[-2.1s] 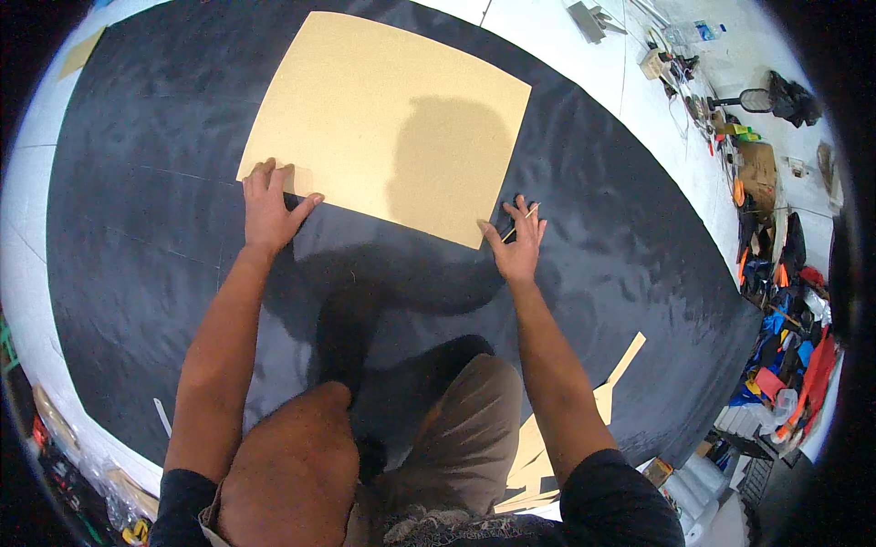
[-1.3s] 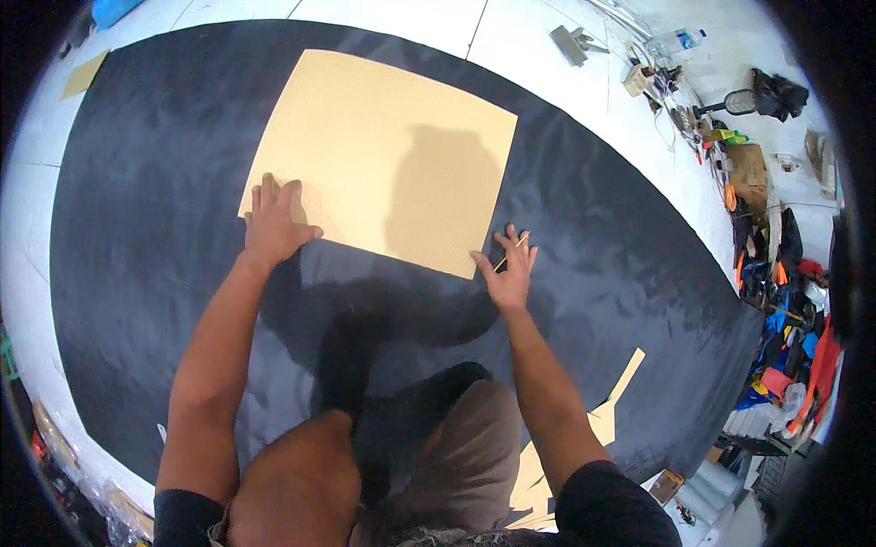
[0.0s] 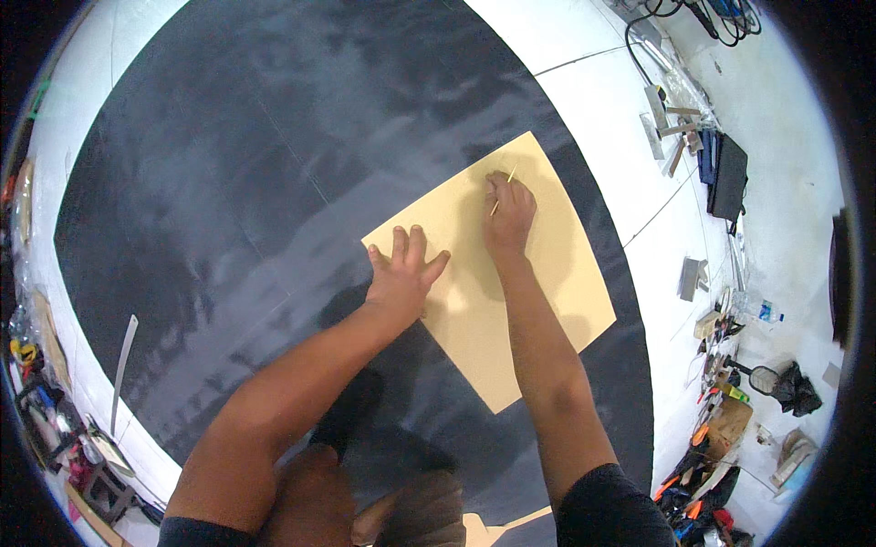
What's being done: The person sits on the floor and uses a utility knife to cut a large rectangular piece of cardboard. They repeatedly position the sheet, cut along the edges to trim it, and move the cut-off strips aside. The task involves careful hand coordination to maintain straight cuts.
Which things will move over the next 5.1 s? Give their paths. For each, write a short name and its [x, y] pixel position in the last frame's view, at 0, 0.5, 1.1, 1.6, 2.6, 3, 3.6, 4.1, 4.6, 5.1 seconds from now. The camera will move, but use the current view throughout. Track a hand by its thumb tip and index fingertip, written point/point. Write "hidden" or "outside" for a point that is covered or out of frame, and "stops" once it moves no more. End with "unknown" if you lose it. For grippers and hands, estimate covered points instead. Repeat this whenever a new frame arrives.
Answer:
thin yellow marking tool: [502, 193] [503, 189] [538, 139] [540, 145] [562, 186] [582, 230] [601, 284] [614, 323] [613, 323] [610, 317]
left hand: [420, 312]/[445, 252] [439, 293]/[459, 244] [439, 290]/[468, 225] [440, 296]/[477, 228] [438, 294]/[474, 227] [433, 292]/[472, 224] [424, 288]/[465, 219] [419, 283]/[463, 216] [420, 275]/[484, 231] [421, 272]/[490, 245]
right hand: [489, 187]/[491, 176] [487, 194]/[490, 175] [541, 135]/[537, 129] [535, 132]/[535, 130] [562, 178]/[558, 176] [579, 222]/[574, 219] [598, 273]/[594, 270] [612, 309]/[605, 307] [615, 315]/[608, 311] [605, 320]/[609, 313]

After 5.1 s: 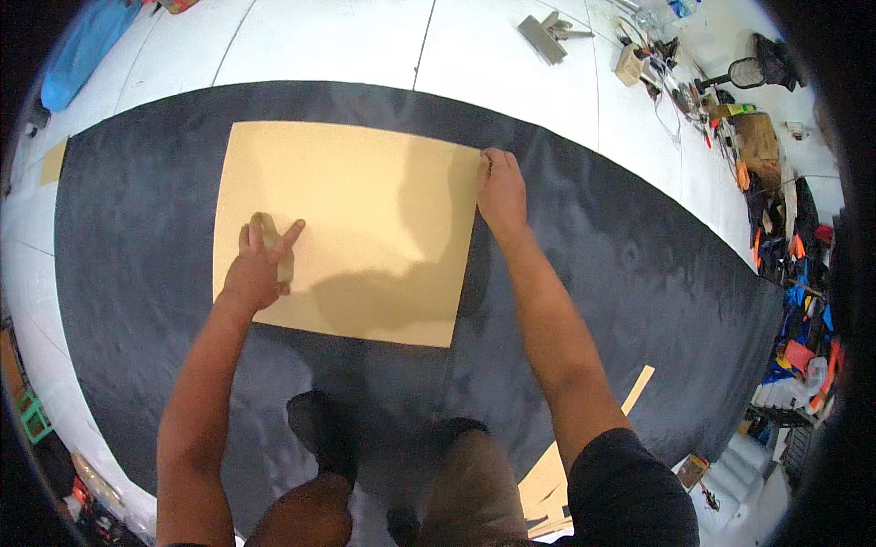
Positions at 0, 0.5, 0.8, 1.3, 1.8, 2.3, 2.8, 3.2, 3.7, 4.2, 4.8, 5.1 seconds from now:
large rectangular tan cardboard sheet: [342, 230] [342, 230] [342, 230] [342, 230] [342, 230] [342, 230] [342, 230] [342, 230] [303, 260] [211, 337] [245, 382] [245, 382]
left hand: [280, 288]/[301, 220] [277, 290]/[299, 219] [273, 288]/[297, 217] [270, 284]/[296, 215] [271, 280]/[297, 212] [271, 281]/[297, 213] [272, 288]/[297, 218] [273, 285]/[298, 215] [258, 324]/[246, 282] [239, 409]/[213, 390] [285, 527]/[270, 520] outside
right hand: [484, 161]/[485, 152] [481, 183]/[479, 168] [469, 243]/[468, 229] [457, 315]/[452, 302] [455, 339]/[451, 329] [457, 311]/[456, 304] [483, 148]/[484, 147] [464, 288]/[457, 276] [504, 426]/[516, 413] [480, 428]/[494, 414] [500, 428]/[512, 413] [508, 425]/[519, 410]

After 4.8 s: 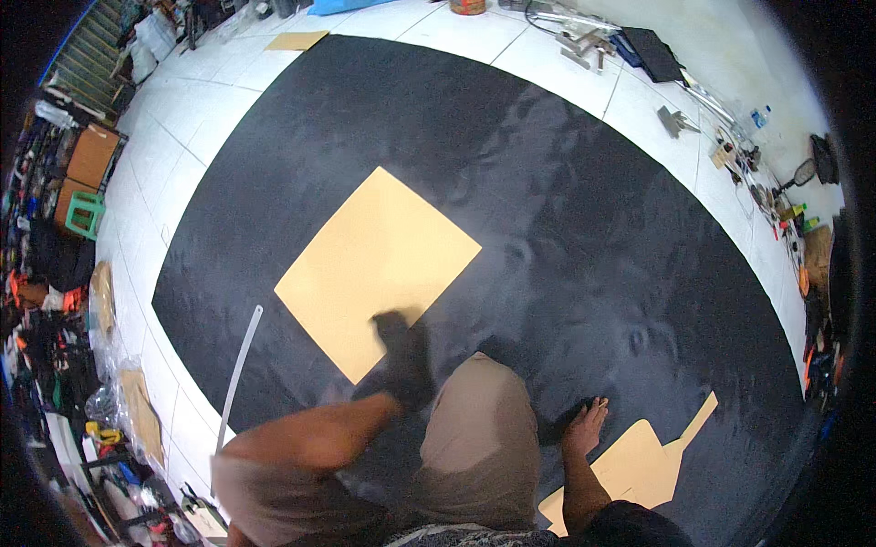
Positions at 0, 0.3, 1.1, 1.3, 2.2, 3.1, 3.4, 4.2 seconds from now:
large rectangular tan cardboard sheet: [376, 269] [376, 269] [387, 264] [366, 312] [354, 407] stops
thin yellow marking tool: hidden hidden hidden hidden [466, 498] [625, 526] outside outside
stack of tan cardboard pattern pieces: [635, 472] [635, 472] [635, 472] [635, 472] [635, 472] [661, 474] stops
bunch of long tan cardboard strips: [647, 429] [647, 429] [647, 429] [647, 429] [647, 429] [647, 429] outside outside
long steel ruler: [230, 390] [230, 390] [230, 390] [230, 390] [230, 390] [241, 425] [230, 463] [230, 463]
left hand: [291, 440]/[277, 429] [226, 474]/[235, 468] [284, 471]/[267, 465] [280, 468]/[261, 463] [290, 458]/[286, 451] [260, 496]/[256, 485] [378, 513]/[376, 501] [353, 483]/[341, 463]
right hand: [584, 408]/[597, 398] [591, 407]/[604, 397] [393, 328]/[391, 310] [363, 389]/[365, 370] [447, 512]/[456, 501] [610, 526]/[622, 519] outside outside

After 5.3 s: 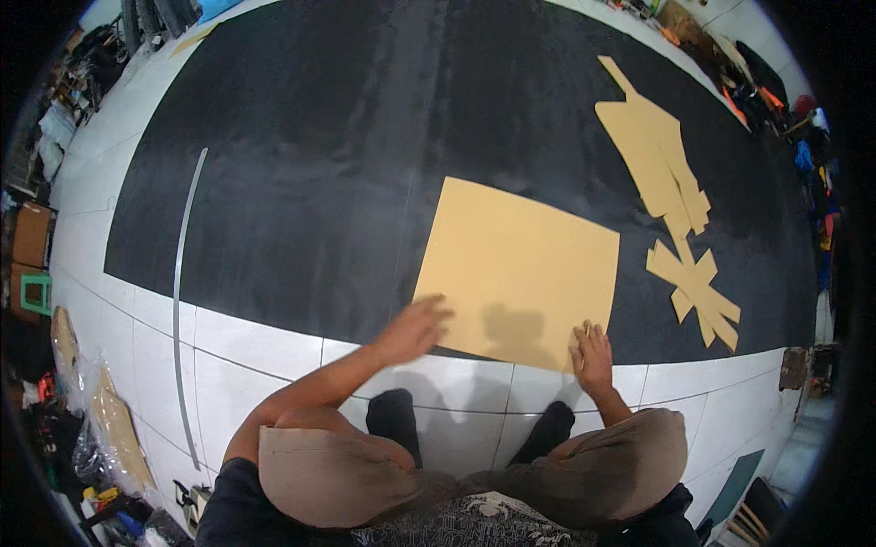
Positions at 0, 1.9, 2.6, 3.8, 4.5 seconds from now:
large rectangular tan cardboard sheet: [520, 273] [497, 270] stops
thin yellow marking tool: [589, 332] [576, 320] [577, 322] [600, 344] [600, 345]
left hand: [441, 333]/[449, 312] [388, 328]/[397, 274] stops
right hand: [574, 351]/[579, 329] [563, 340]/[567, 316] [569, 334]/[577, 311] [591, 348]/[599, 329] [591, 348]/[599, 329]

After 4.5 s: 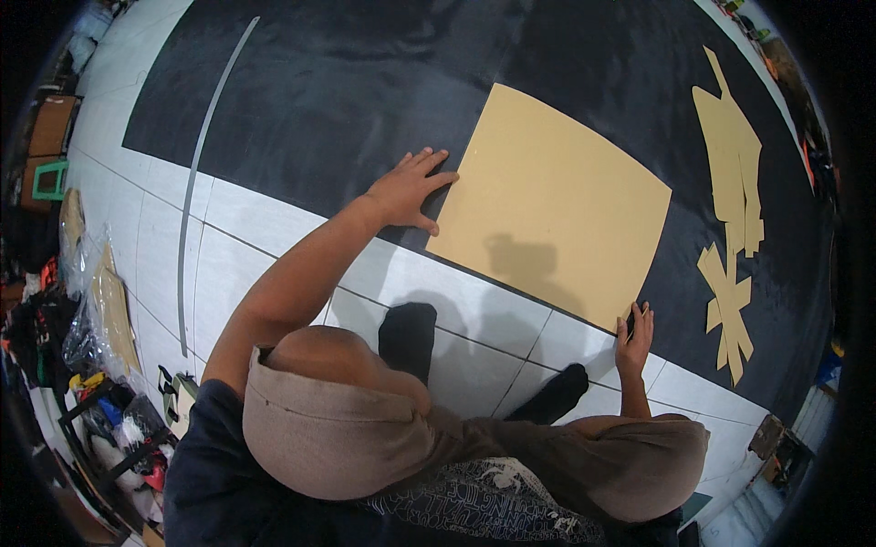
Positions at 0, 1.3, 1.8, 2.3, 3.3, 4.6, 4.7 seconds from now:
thin yellow marking tool: [632, 323] [633, 325] [631, 322] [631, 320] [635, 323] [538, 152] [526, 134]
right hand: [623, 322]/[636, 306] [618, 319]/[632, 303] [620, 323]/[634, 306] [622, 322]/[636, 306] [623, 321]/[634, 306] [531, 183]/[534, 156] [512, 162]/[517, 136]

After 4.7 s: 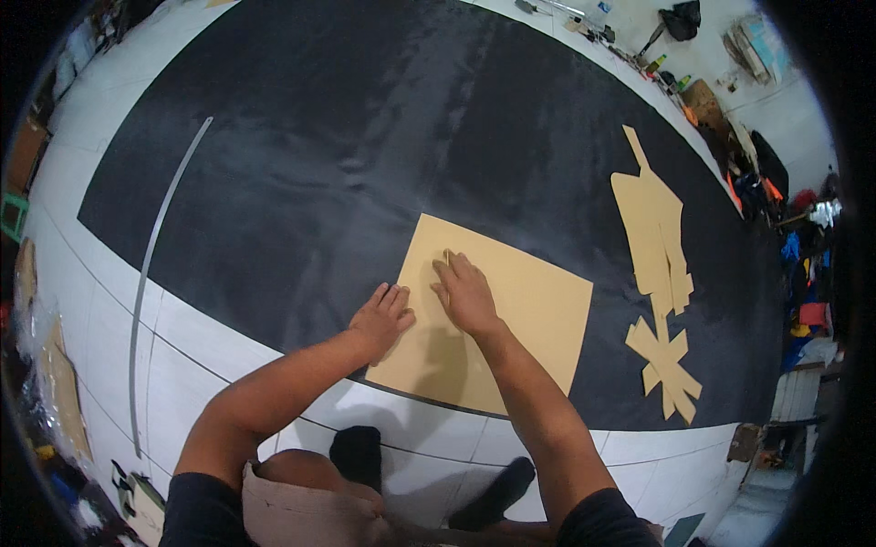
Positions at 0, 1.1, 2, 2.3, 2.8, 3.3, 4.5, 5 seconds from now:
thin yellow marking tool: [449, 260] hidden [433, 219] [493, 240] [519, 251] [544, 264] [532, 345] [384, 396]
left hand: [372, 356]/[406, 312] [410, 313]/[436, 261] [407, 315]/[432, 259] [406, 315]/[441, 256] [402, 315]/[451, 262] [398, 316]/[446, 260] [395, 309]/[451, 255] [404, 305]/[458, 254]
right hand: [437, 288]/[441, 263] [458, 229]/[455, 226] [430, 215]/[431, 215] [485, 237]/[484, 237] [513, 247]/[513, 248] [541, 260]/[539, 261] [525, 338]/[524, 335] [377, 394]/[376, 384]

